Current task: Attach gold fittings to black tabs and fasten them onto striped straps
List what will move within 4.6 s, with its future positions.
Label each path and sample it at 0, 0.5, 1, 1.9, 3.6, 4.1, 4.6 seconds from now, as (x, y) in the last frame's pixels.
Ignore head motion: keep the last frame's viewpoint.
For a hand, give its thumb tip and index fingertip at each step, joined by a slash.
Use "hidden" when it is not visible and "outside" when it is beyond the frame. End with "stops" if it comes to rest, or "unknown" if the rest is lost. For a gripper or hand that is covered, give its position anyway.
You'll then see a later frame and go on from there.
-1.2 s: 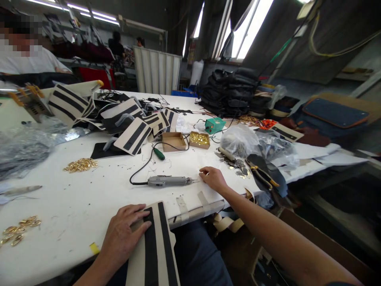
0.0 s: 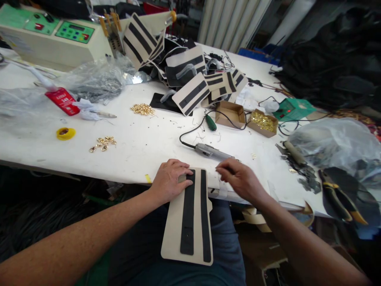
grey electric screwdriver: (213, 153) (213, 153) (213, 153) (215, 155) (222, 155) stops
small round metal screw: (217, 169) (191, 175) (189, 174) (191, 177) hidden hidden hidden
right hand: (219, 168)/(219, 171) (194, 177)/(193, 181) (192, 176)/(193, 177) (210, 160)/(213, 153) (189, 163)/(197, 164) unknown

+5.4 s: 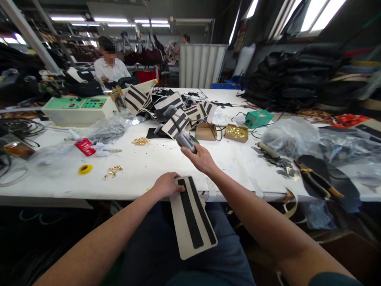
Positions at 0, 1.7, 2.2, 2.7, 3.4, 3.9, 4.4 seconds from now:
beige panel with black stripes: (192, 216) hidden hidden (141, 218) (177, 207) (180, 220) (180, 222)
grey electric screwdriver: (189, 145) (199, 161) stops
gold ring fitting: hidden hidden hidden (138, 176) (182, 191) (181, 203) (182, 206)
right hand: (182, 149)/(188, 154) (110, 172)/(111, 172) (116, 172)/(113, 173) (134, 177)/(138, 173) (180, 194)/(181, 196) (182, 204)/(181, 206) (182, 206)/(181, 209)

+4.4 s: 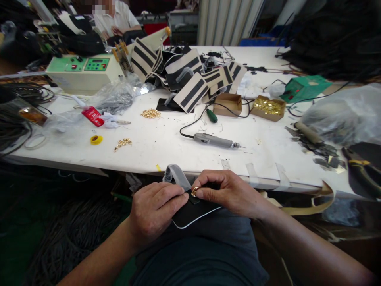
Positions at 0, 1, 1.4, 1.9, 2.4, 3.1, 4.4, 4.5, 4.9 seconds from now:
beige panel with black stripes: (192, 210) (195, 205) (200, 204) (199, 205) (189, 191) (185, 192) (191, 181) (192, 180) (187, 189)
gold ring fitting: (195, 191) (195, 194) (198, 196) (199, 199) hidden hidden hidden hidden hidden
left hand: (180, 201)/(187, 198) (181, 201)/(197, 196) (185, 202)/(200, 197) (192, 201)/(203, 200) (194, 169)/(193, 168) (191, 164)/(193, 155) (193, 165)/(193, 162) stops
right hand: (195, 193)/(193, 195) (197, 195)/(195, 196) (203, 217)/(196, 196) (207, 202)/(194, 197) (199, 165)/(207, 171) (196, 160)/(198, 164) (268, 146)/(265, 143) (267, 146)/(264, 143) (264, 146)/(261, 146)

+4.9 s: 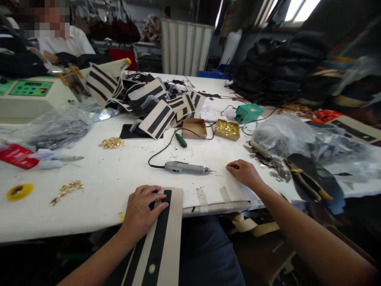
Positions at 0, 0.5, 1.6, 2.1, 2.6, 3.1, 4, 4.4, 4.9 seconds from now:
beige panel with black stripes: (158, 242) (154, 249) (156, 240) (156, 240) (155, 241) (158, 237) (155, 250) (153, 250) (152, 251)
small round metal screw: hidden hidden hidden hidden hidden (226, 167) (162, 199) (161, 198) (161, 193)
right hand: (228, 167)/(226, 168) (225, 167)/(225, 169) (228, 170)/(225, 171) (226, 173)/(224, 175) (227, 170)/(225, 172) (228, 168)/(227, 171) (165, 198)/(165, 203) (164, 199)/(163, 201) (161, 199)/(165, 198)

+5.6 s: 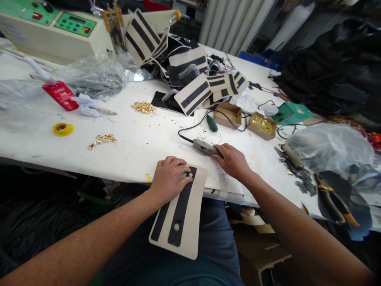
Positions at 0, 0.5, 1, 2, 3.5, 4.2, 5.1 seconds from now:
beige panel with black stripes: (180, 211) (178, 212) (177, 215) (177, 214) (182, 211) (182, 204) (206, 231)
grey electric screwdriver: (213, 151) (231, 142) (223, 147) (226, 152) (216, 152) (215, 141) (219, 151)
left hand: (190, 177)/(190, 172) (190, 177)/(190, 172) (190, 177)/(190, 172) (190, 176)/(189, 172) (191, 176)/(190, 171) (192, 175)/(182, 154) (206, 221)/(206, 215)
right hand: (215, 155)/(214, 148) (205, 144)/(208, 153) (194, 150)/(199, 160) (200, 156)/(203, 159) (192, 156)/(198, 166) (211, 147)/(217, 146) (238, 237)/(236, 243)

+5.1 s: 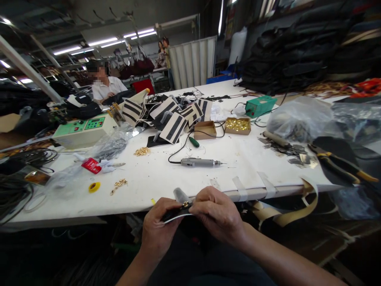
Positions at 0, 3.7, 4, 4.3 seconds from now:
beige panel with black stripes: (177, 214) (163, 211) (163, 213) (169, 211)
gold ring fitting: (186, 205) (174, 215) (174, 217) (177, 216)
left hand: (182, 212)/(182, 208) (166, 218)/(178, 224) (163, 218)/(176, 219) (163, 216)/(179, 219)
right hand: (195, 210)/(189, 212) (177, 218)/(175, 219) (178, 221)/(173, 216) (188, 205)/(185, 196)

